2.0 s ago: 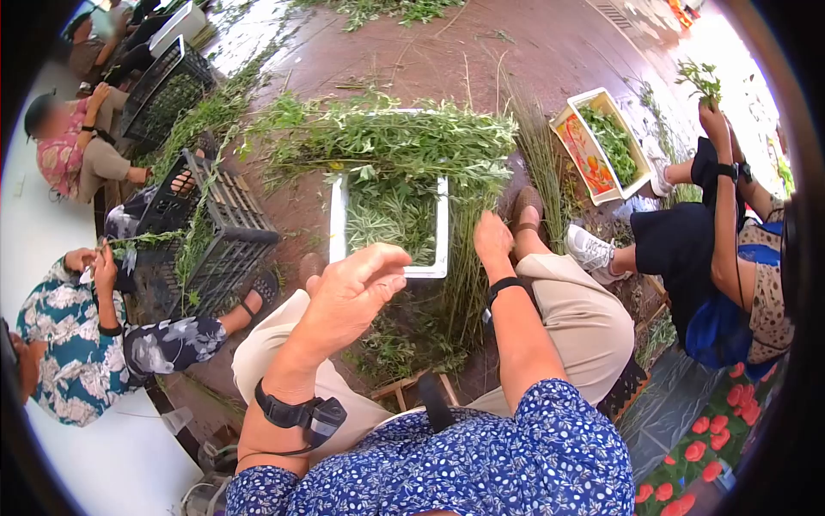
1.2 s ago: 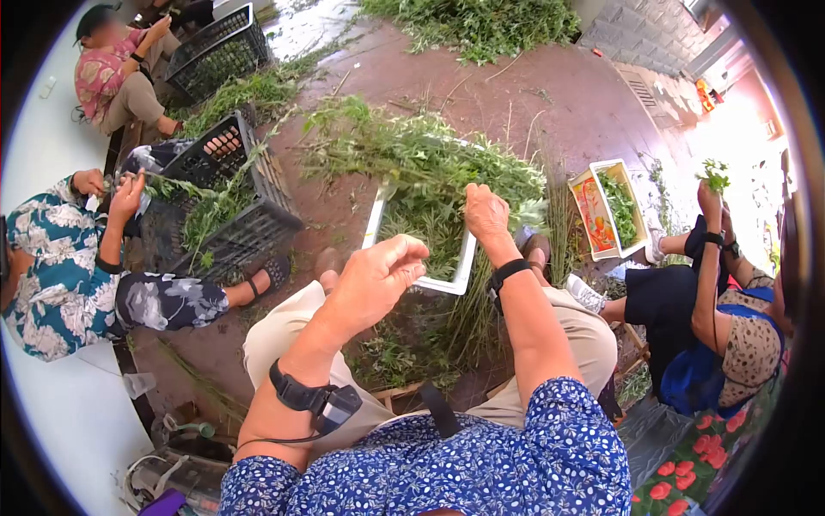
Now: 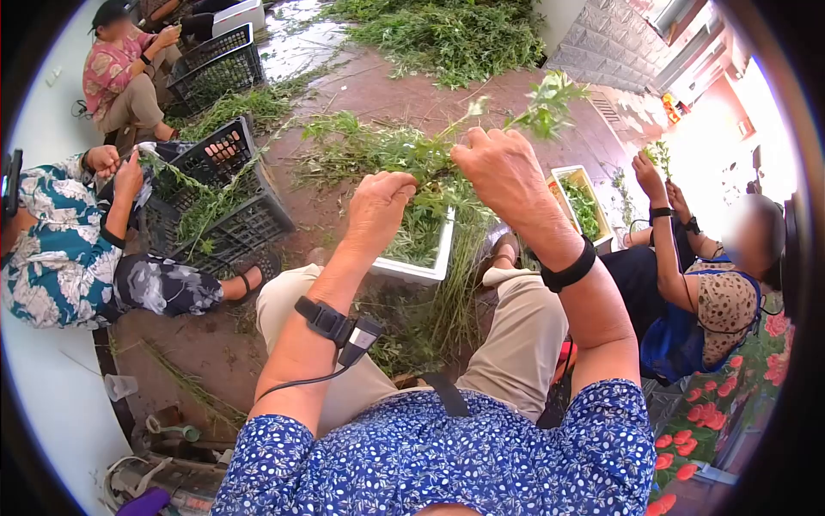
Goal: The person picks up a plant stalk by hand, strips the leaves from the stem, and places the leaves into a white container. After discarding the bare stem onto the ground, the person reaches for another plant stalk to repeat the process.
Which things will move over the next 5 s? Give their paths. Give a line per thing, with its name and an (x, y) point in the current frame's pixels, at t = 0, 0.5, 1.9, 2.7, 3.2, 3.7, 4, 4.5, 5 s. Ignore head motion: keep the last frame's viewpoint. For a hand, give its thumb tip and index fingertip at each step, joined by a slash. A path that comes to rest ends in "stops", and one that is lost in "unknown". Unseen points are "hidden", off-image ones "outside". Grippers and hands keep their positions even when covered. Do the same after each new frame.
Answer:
leafy green plant stalk: (441, 157) (420, 151) (370, 166) (345, 173) (360, 173) (348, 171) (357, 176) (361, 176) (344, 172)
left hand: (407, 190)/(410, 177) (410, 168)/(409, 153) (388, 168)/(380, 162) (350, 166)/(344, 157) (359, 174)/(357, 158) (346, 175)/(349, 158) (361, 181)/(364, 163) (369, 184)/(368, 168) (342, 170)/(340, 156)
right hand: (473, 163)/(473, 162) (435, 203)/(435, 200) (406, 209)/(407, 203) (409, 261)/(406, 257) (411, 220)/(411, 205) (420, 231)/(422, 235) (406, 225)/(406, 219) (413, 215)/(412, 207) (397, 270)/(392, 267)

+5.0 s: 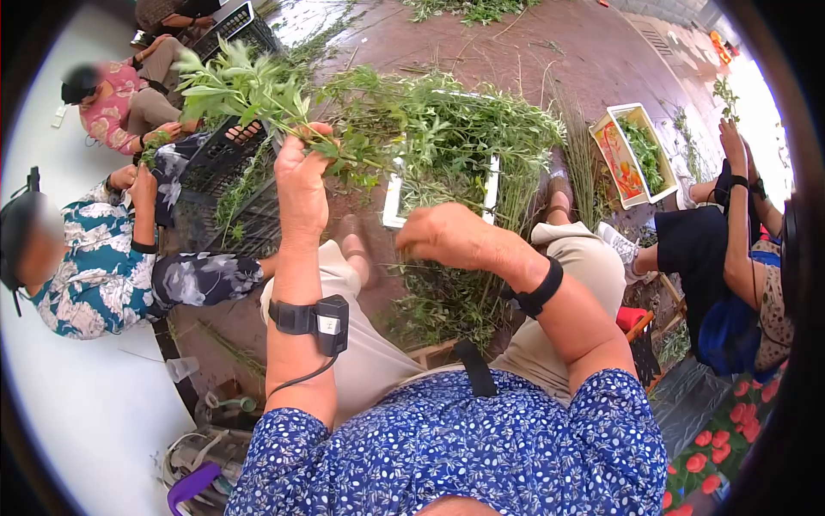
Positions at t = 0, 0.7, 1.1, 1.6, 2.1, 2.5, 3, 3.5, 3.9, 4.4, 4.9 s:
leafy green plant stalk: (333, 146) (351, 161) (336, 159) (348, 152) (353, 137) (339, 133) (351, 139) (341, 136) (348, 139) (365, 136) (354, 133)
left hand: (329, 145)/(325, 130) (354, 159)/(353, 143) (321, 157)/(317, 141) (347, 150)/(342, 136) (354, 132)/(347, 123) (335, 130)/(327, 119) (345, 139)/(344, 122) (329, 132)/(325, 118) (338, 127)/(335, 117) (374, 131)/(369, 120) (359, 131)/(354, 119)
right hand: (413, 248)/(408, 244) (421, 197)/(423, 188) (426, 238)/(435, 233) (413, 198)/(426, 182) (423, 179)/(431, 177) (435, 206)/(445, 200) (437, 184)/(438, 171) (429, 253)/(434, 247) (425, 200)/(420, 182) (413, 214)/(419, 207) (418, 228)/(418, 220)

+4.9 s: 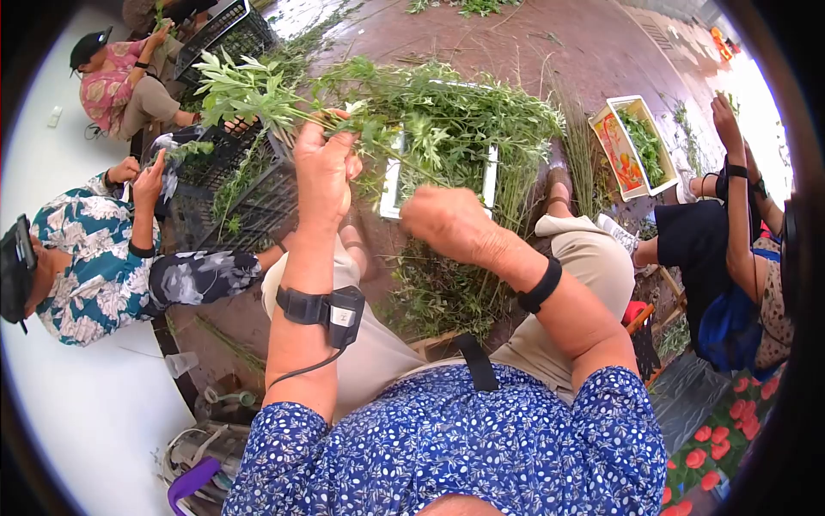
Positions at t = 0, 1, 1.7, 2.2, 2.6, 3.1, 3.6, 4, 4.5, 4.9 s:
leafy green plant stalk: (346, 130) (352, 137) (358, 142) (392, 106) (391, 122) (379, 141) (375, 136) (371, 135) (358, 136) (364, 136)
left hand: (351, 128)/(345, 116) (367, 129)/(356, 126) (357, 129)/(347, 125) (302, 118)/(297, 108) (401, 140)/(401, 144) (391, 145)/(392, 151) (388, 145)/(388, 148) (382, 143)/(385, 144) (368, 138)/(370, 139) (377, 142)/(378, 144)
right hand: (413, 226)/(413, 218) (424, 253)/(417, 249) (451, 203)/(446, 185) (452, 197)/(449, 194) (427, 189)/(430, 186) (432, 185)/(430, 177) (428, 190)/(433, 199) (414, 219)/(416, 213) (428, 212)/(427, 210) (426, 205)/(427, 207)

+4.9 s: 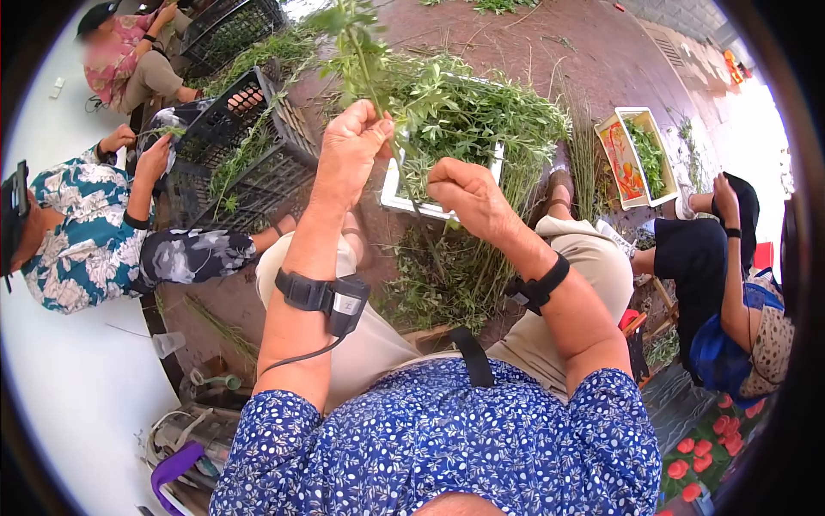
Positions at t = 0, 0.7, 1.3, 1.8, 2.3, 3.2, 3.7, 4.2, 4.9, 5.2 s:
leafy green plant stalk: (379, 114) (351, 107) (333, 100) (353, 102) (348, 104) (386, 105) (373, 103) (355, 97) (328, 91) (351, 90)
left hand: (392, 121)/(392, 123) (364, 111)/(367, 113) (343, 100)/(345, 105) (362, 102)/(365, 104) (360, 106)/(361, 108) (390, 133)/(399, 128) (376, 129)/(387, 122) (369, 102)/(373, 104) (344, 96)/(346, 104) (370, 102)/(374, 109)
right hand: (435, 189)/(437, 192) (432, 204)/(431, 206) (437, 280)/(423, 275) (448, 207)/(447, 185) (468, 204)/(469, 211) (448, 253)/(428, 249) (451, 233)/(450, 233) (468, 279)/(478, 276) (468, 272)/(476, 273) (445, 259)/(446, 251)

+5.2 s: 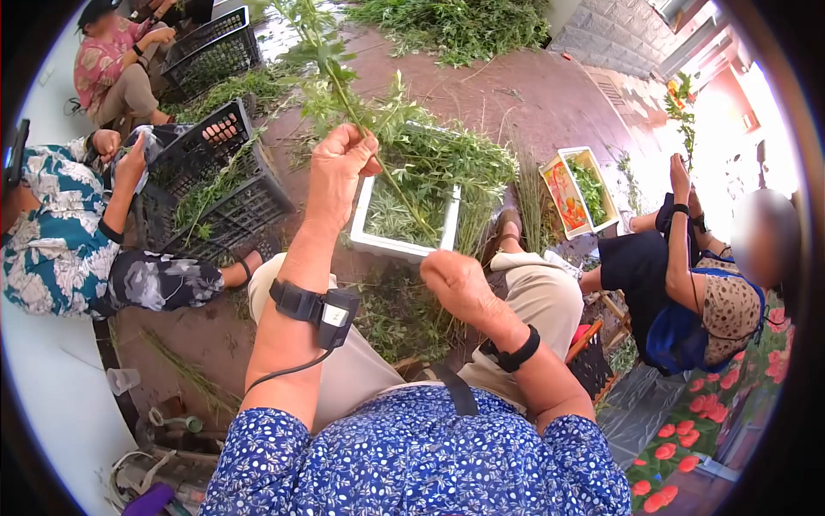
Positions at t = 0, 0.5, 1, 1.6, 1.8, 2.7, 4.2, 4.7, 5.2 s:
leafy green plant stalk: (357, 125) (381, 132) (402, 127) (398, 136) (398, 144) (409, 135) (386, 131) (416, 153) (439, 154)
left hand: (373, 138)/(374, 144) (398, 154)/(394, 163) (418, 157)/(414, 163) (412, 160)/(411, 166) (393, 152)/(394, 157) (413, 162)/(419, 163) (387, 150)/(392, 154) (413, 176)/(418, 178) (438, 192)/(439, 193)
right hand: (426, 279)/(426, 272) (414, 210)/(423, 211) (434, 216)/(440, 219) (434, 253)/(430, 252) (421, 236)/(421, 239) (412, 189)/(413, 186) (445, 199)/(443, 196) (430, 248)/(426, 248) (478, 192)/(467, 197)

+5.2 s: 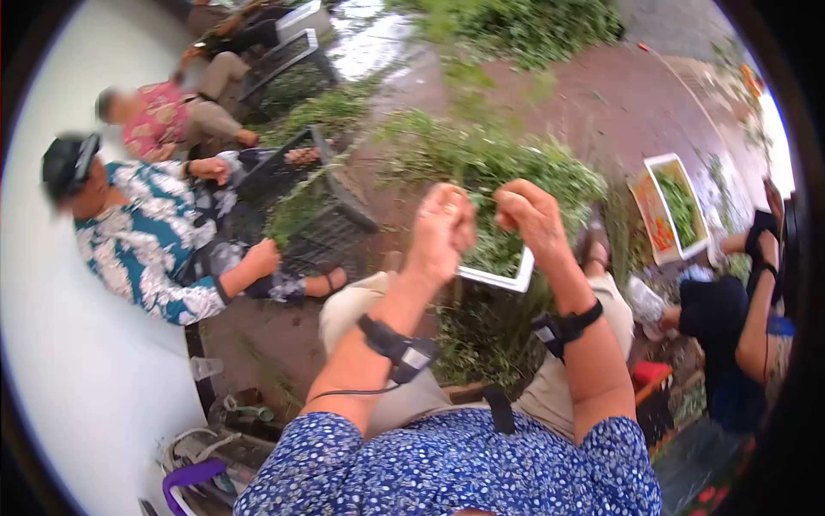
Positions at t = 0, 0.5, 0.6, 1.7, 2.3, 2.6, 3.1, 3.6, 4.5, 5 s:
leafy green plant stalk: (458, 161) (499, 151) (489, 154) (455, 160) (461, 157) (451, 160) (434, 158) (452, 159) (459, 159) (462, 158)
left hand: (461, 197)/(464, 199) (486, 210)/(492, 213) (473, 196)/(478, 195) (479, 202)/(472, 198) (476, 199)/(469, 197) (468, 191)/(464, 189) (453, 189)/(447, 190) (465, 191)/(458, 191) (469, 193)/(462, 191) (471, 196)/(466, 186)
right hand: (505, 194)/(498, 202) (495, 194)/(494, 192) (494, 201)/(493, 201) (491, 196)/(487, 197) (498, 193)/(496, 193) (497, 199)/(495, 199) (497, 216)/(497, 221) (463, 283)/(455, 280) (468, 242)/(475, 239) (473, 240)/(480, 244)

